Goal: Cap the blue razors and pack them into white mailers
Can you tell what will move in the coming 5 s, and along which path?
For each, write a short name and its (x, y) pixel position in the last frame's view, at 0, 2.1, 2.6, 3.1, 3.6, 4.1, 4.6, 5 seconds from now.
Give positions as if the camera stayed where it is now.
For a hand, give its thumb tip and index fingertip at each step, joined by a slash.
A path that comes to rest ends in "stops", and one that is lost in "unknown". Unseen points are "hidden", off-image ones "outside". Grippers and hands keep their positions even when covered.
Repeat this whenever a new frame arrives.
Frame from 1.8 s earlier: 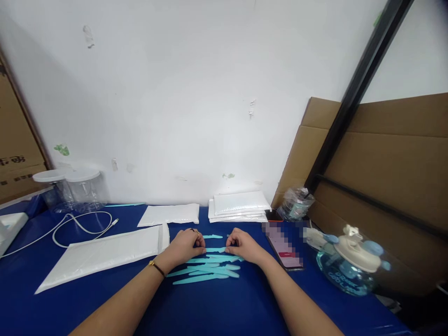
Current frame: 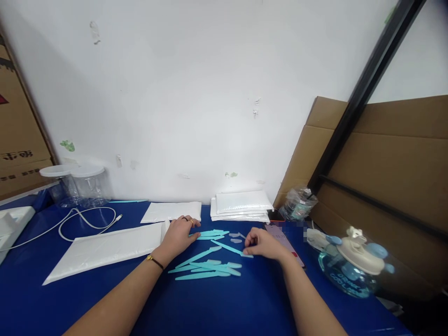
blue razor: (199, 256) (199, 256) (199, 256) (199, 256) (213, 247) (211, 243) hidden hidden
blue razor: hidden hidden hidden hidden hidden hidden (208, 259) (210, 244)

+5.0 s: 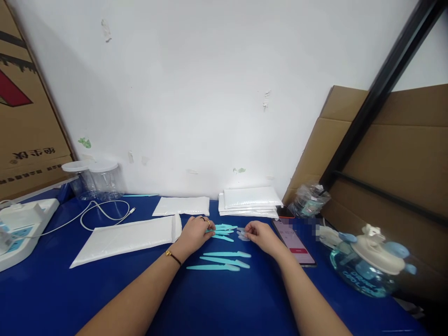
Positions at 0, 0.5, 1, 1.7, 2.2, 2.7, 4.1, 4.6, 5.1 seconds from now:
blue razor: (227, 254) (225, 249) (220, 232) hidden hidden hidden hidden hidden hidden
blue razor: (225, 260) (225, 260) (225, 260) (224, 246) (223, 236) hidden hidden hidden hidden
clear razor cap: hidden hidden hidden hidden hidden (242, 230) (238, 228) (237, 226) (233, 232)
left hand: (214, 231)/(214, 231) (220, 246)/(219, 248) (213, 233)/(212, 235) (217, 240)/(215, 245) (216, 234)/(215, 236) (210, 235)/(210, 233) (215, 236)/(213, 233) (215, 236)/(212, 236) (216, 239)/(213, 238)
right hand: (247, 234)/(247, 234) (234, 252)/(237, 249) (244, 237)/(246, 237) (236, 249)/(240, 247) (240, 243)/(243, 241) (246, 235)/(248, 234) (243, 230)/(242, 226) (244, 224)/(239, 222) (237, 230)/(233, 230)

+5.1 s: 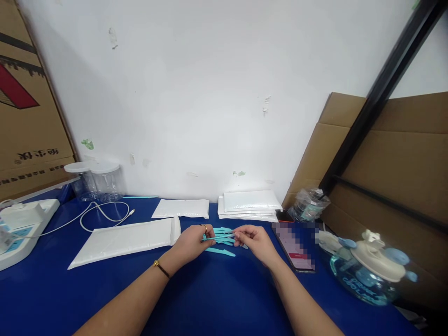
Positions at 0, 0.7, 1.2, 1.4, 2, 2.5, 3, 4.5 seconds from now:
blue razor: (218, 238) (218, 251) (218, 240) (220, 239) (223, 252) (222, 256) stops
blue razor: hidden hidden hidden hidden hidden (218, 240) (222, 236) (226, 254)
clear razor cap: hidden (239, 236) (240, 237) (237, 242) (236, 253) hidden hidden hidden
left hand: (215, 242)/(211, 241) (219, 258)/(219, 251) (212, 242)/(210, 244) (210, 240)/(208, 241) (218, 253)/(214, 253) (210, 238)/(208, 238) (210, 236)/(207, 238) (208, 235)/(206, 240)
right hand: (236, 234)/(232, 233) (244, 245)/(245, 244) (242, 243)/(244, 244) (239, 244)/(241, 245) (235, 255)/(235, 256) (253, 247)/(251, 244) (247, 241)/(246, 240) (240, 240)/(241, 242)

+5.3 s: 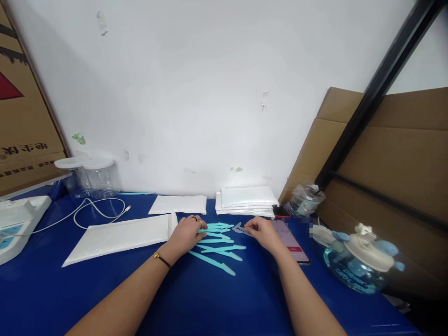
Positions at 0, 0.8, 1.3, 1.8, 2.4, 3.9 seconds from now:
right hand: (246, 228)/(245, 230) (238, 233)/(237, 235) (247, 229)/(243, 227) (250, 234)/(248, 234) (242, 225)/(241, 228) (241, 232)/(239, 233)

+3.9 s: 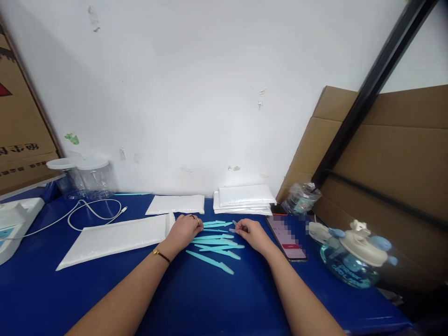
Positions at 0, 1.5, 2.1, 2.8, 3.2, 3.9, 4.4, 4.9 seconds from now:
blue razor: hidden (212, 221) (212, 221) (212, 221) (210, 221) (211, 227) (217, 222) (217, 229)
clear razor cap: hidden hidden hidden hidden (248, 227) (241, 223) (235, 220) (231, 229)
left hand: (201, 226)/(199, 232) (202, 225)/(199, 231) (200, 226)/(198, 232) (199, 227)/(197, 233) (200, 225)/(202, 221) (197, 224)/(198, 227) (202, 224)/(202, 227) (208, 234)/(208, 227)
right hand: (239, 231)/(237, 232) (241, 237)/(238, 235) (242, 239)/(240, 238) (237, 237)/(234, 237) (251, 222)/(247, 220) (246, 228)/(244, 228) (240, 217)/(240, 217) (236, 229)/(237, 231)

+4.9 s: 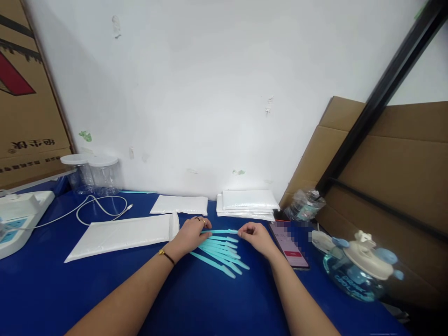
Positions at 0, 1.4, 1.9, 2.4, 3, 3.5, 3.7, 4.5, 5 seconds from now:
white padded mailer: (122, 234) (122, 234) (122, 234) (136, 238) (213, 245) (215, 246) (214, 250) (210, 244) (213, 260)
bunch of blue razors: (221, 250) (228, 268) (259, 288) (271, 274) (259, 199) (295, 162) (266, 187) hidden hidden
left hand: (212, 236)/(212, 229) (243, 262)/(239, 263) (213, 323)/(218, 263) (147, 252)/(156, 226) (225, 246)/(222, 216) (226, 248)/(221, 215) (226, 251)/(221, 213) (227, 253)/(211, 206) (222, 254)/(228, 218)
right hand: (239, 232)/(240, 234) (217, 246)/(216, 244) (251, 266)/(253, 289) (260, 245)/(252, 247) (249, 180)/(233, 188) (291, 125)/(261, 132) (249, 163)/(235, 164) (226, 204)/(230, 179) (226, 256)/(218, 218)

